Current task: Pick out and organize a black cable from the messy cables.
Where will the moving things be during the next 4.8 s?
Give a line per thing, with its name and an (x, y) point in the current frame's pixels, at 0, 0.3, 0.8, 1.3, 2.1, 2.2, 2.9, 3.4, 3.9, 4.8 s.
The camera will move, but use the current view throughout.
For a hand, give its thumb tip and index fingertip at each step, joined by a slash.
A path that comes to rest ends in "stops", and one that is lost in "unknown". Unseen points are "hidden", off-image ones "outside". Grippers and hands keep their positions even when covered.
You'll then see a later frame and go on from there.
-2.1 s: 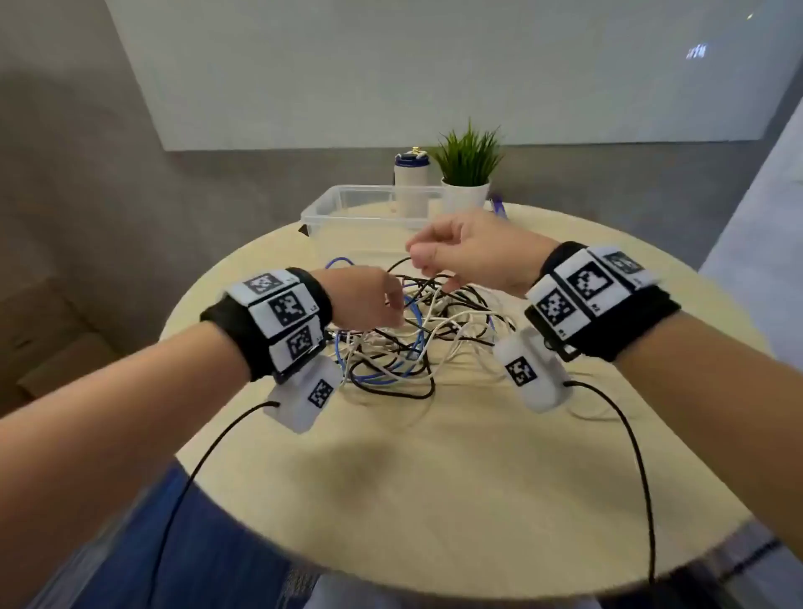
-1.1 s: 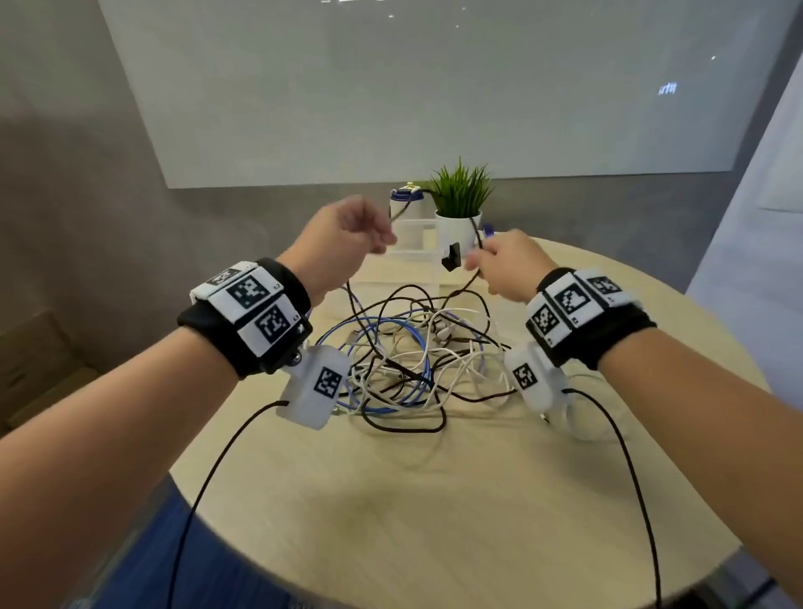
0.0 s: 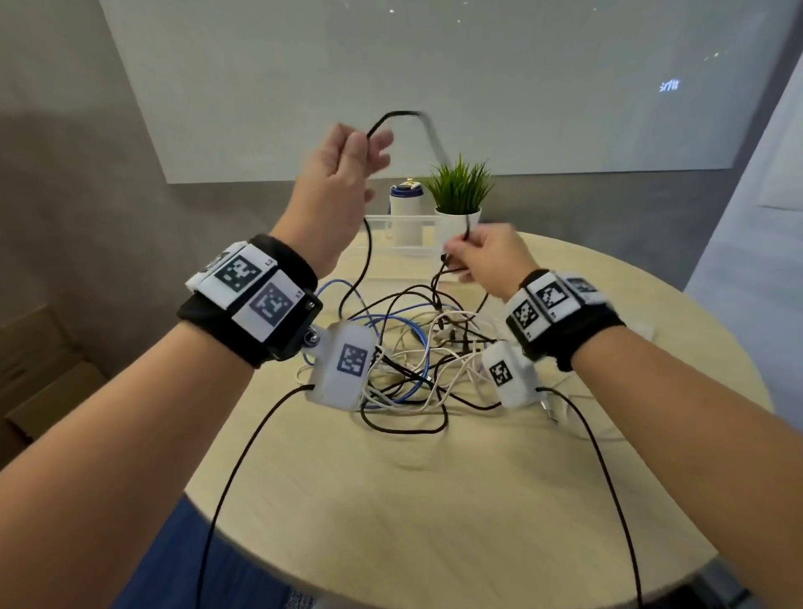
black USB cable: (401, 113) (411, 118) (434, 230) (437, 227) (427, 228) (438, 265) (444, 261) (467, 249) (437, 280) (439, 241)
left hand: (358, 138)/(374, 155) (352, 212)/(371, 200) (419, 200)/(411, 154) (415, 224)/(426, 238) (402, 230)/(400, 266) (411, 260)/(408, 263) (386, 257)/(395, 268) (431, 254)/(447, 244) (410, 244)/(413, 257) (407, 223)/(426, 212)
right hand: (449, 244)/(442, 248) (471, 190)/(458, 200) (451, 225)/(432, 217) (436, 266)/(433, 270) (463, 224)/(465, 229) (453, 228)/(458, 228) (479, 238)/(480, 228) (442, 249)/(446, 225) (496, 252)/(489, 237) (451, 262)/(441, 241)

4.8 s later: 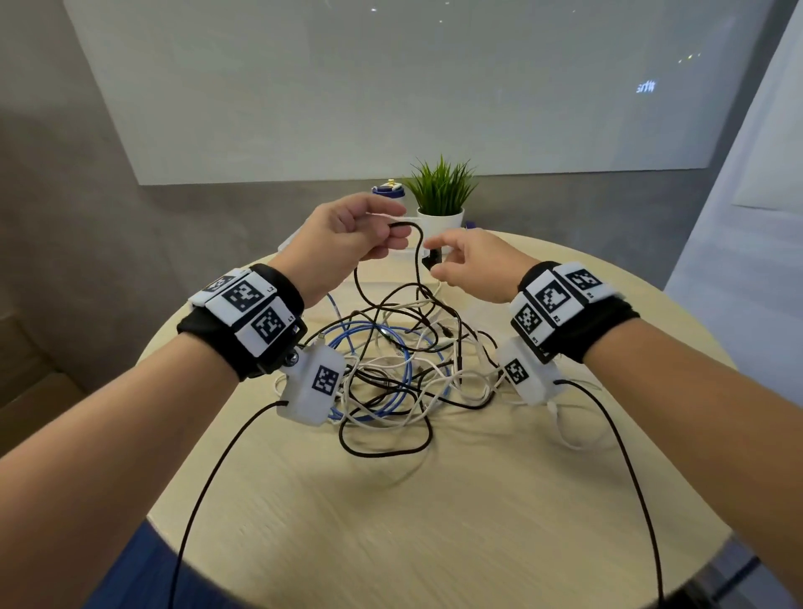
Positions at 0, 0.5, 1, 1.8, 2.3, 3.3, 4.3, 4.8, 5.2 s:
black USB cable: (418, 245) (431, 224) (423, 260) (401, 219) (370, 221) (413, 266) (463, 215) (416, 229) (417, 234)
left hand: (383, 227)/(403, 215) (379, 213)/(402, 199) (411, 285)/(426, 284) (372, 237)/(373, 251) (333, 243)/(348, 253) (376, 222)/(380, 212) (389, 313)/(381, 320) (359, 213)/(363, 224) (361, 162)/(364, 164)
right hand: (431, 266)/(421, 245) (415, 270)/(416, 273) (443, 194)/(447, 198) (437, 294)/(427, 298) (411, 279)/(417, 311) (408, 276)/(408, 263) (464, 168)/(450, 156) (430, 301)/(412, 301) (379, 311)/(386, 294)

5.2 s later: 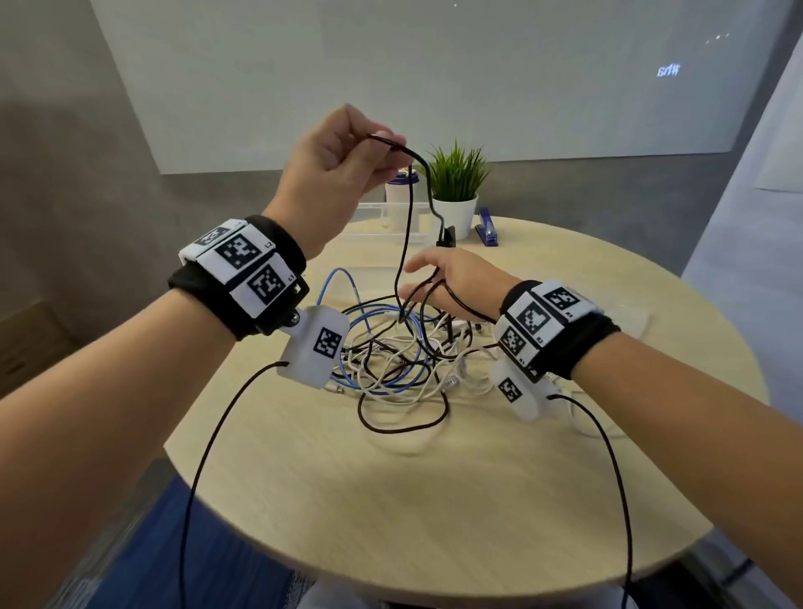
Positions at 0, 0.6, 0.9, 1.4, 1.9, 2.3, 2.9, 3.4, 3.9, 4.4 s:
black USB cable: (433, 213) (445, 242) (480, 219) (472, 250) (451, 270) (438, 251) (437, 258) (476, 264) (441, 249) (446, 262)
left hand: (380, 142)/(384, 144) (418, 267)/(416, 265) (423, 316)/(420, 320) (404, 218)/(411, 226) (408, 172)/(408, 177) (302, 163)/(310, 167) (391, 226)/(395, 213) (466, 330)/(455, 331) (447, 274)/(436, 290) (442, 324)/(438, 335)
right hand: (395, 290)/(402, 274) (414, 235)/(413, 249) (446, 190)/(439, 207) (461, 256)/(462, 271) (417, 281)/(409, 274) (443, 260)/(431, 254) (434, 250)/(436, 246) (463, 237)/(452, 253) (456, 248)/(448, 261) (480, 185)/(459, 184)

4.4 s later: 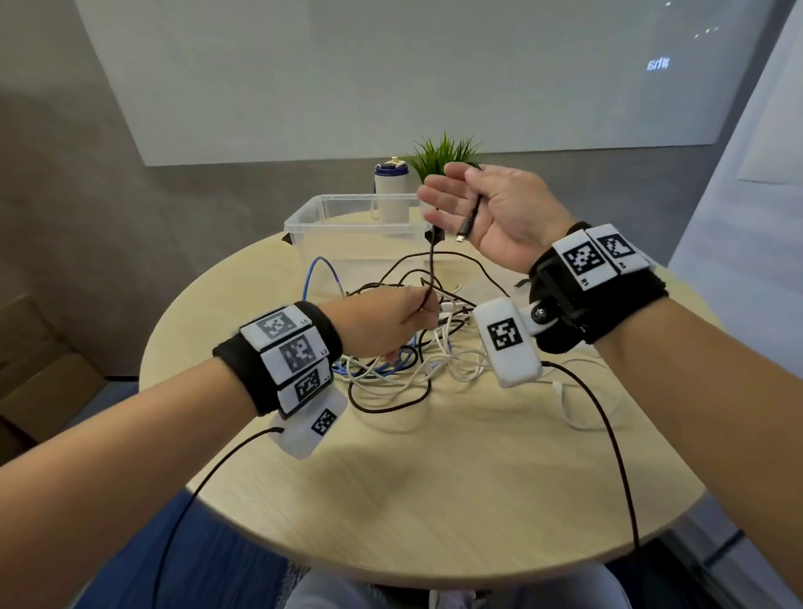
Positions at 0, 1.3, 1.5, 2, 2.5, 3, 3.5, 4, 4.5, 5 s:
black USB cable: (433, 251) (448, 257) (434, 239) (454, 237) (440, 248) (445, 224) (475, 257) (439, 245) (473, 212) (461, 238)
left hand: (430, 313)/(426, 324) (412, 274)/(415, 285) (396, 204)/(402, 215) (411, 305)/(421, 312) (412, 248)/(415, 255) (399, 254)/(407, 266) (417, 302)/(423, 315) (399, 226)/(407, 234) (425, 320)/(430, 325) (420, 237)/(424, 242)
right hand: (466, 173)/(446, 173) (453, 228)/(441, 243) (438, 234)/(428, 265) (477, 169)/(455, 185) (453, 246)/(449, 263) (466, 176)/(468, 209) (459, 204)/(444, 226) (442, 205)/(450, 246) (484, 156)/(462, 171) (463, 223)/(456, 246)

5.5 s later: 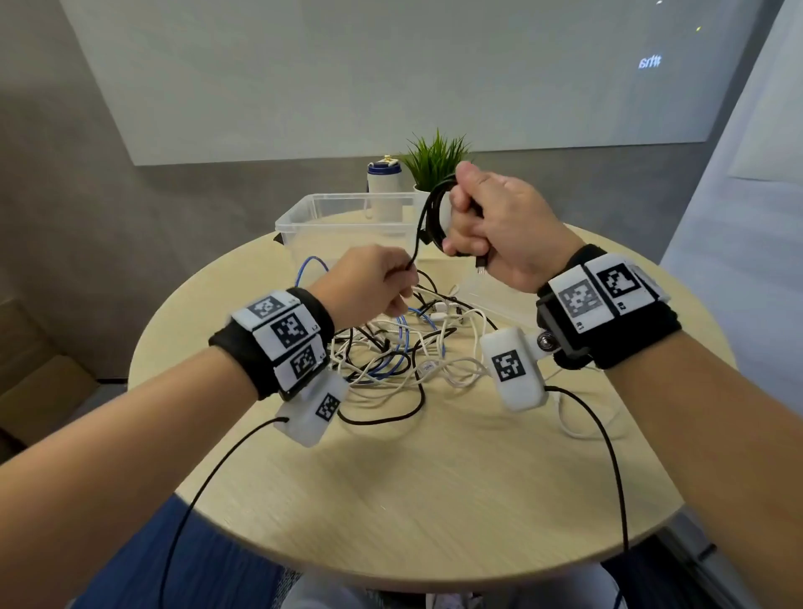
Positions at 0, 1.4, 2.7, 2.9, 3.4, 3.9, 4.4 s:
black USB cable: (439, 213) (446, 196) (436, 249) (432, 243) (428, 244) (426, 241) (439, 223)
left hand: (409, 270)/(412, 284) (399, 268)/(402, 288) (386, 223)/(404, 231) (390, 190)/(433, 226) (414, 248)/(403, 213) (432, 279)/(425, 266) (444, 283)/(442, 291)
right hand: (455, 163)/(458, 203) (471, 152)/(464, 185) (434, 204)/(425, 227) (435, 200)/(427, 229) (433, 211)/(421, 227) (430, 208)/(422, 231) (444, 187)/(438, 210)

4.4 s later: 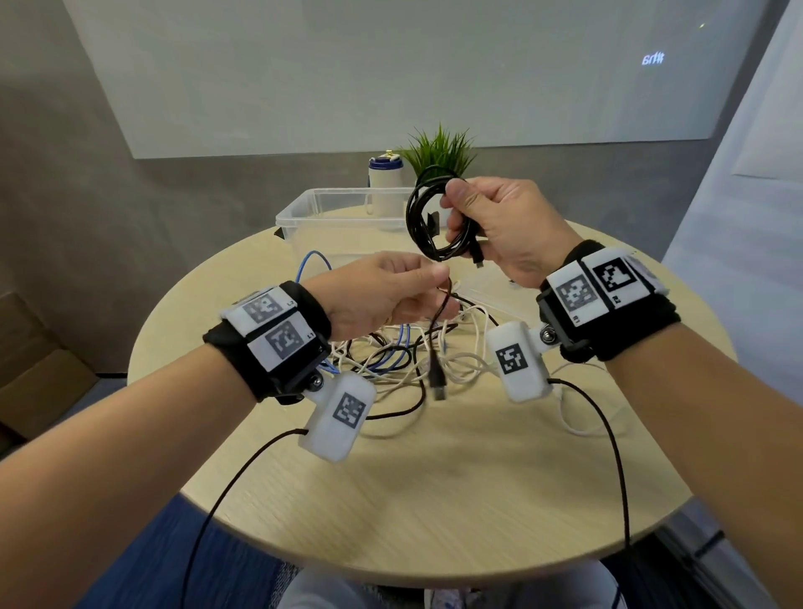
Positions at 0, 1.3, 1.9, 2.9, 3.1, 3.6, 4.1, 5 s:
black USB cable: (442, 219) (442, 230) (429, 222) (429, 230) (426, 245) (408, 263) (391, 259) (425, 261)
left hand: (446, 279)/(444, 287) (358, 238)/(346, 235) (358, 262)/(359, 262) (416, 296)/(426, 261) (406, 238)/(425, 233) (408, 216)/(398, 242) (383, 217)/(380, 241) (413, 241)/(429, 248)
right hand: (446, 182)/(441, 205) (459, 213)/(447, 213) (447, 208)/(438, 206) (446, 219)/(438, 216) (441, 232)/(433, 229) (418, 246)/(431, 248) (446, 226)/(455, 225) (450, 237)/(459, 202)

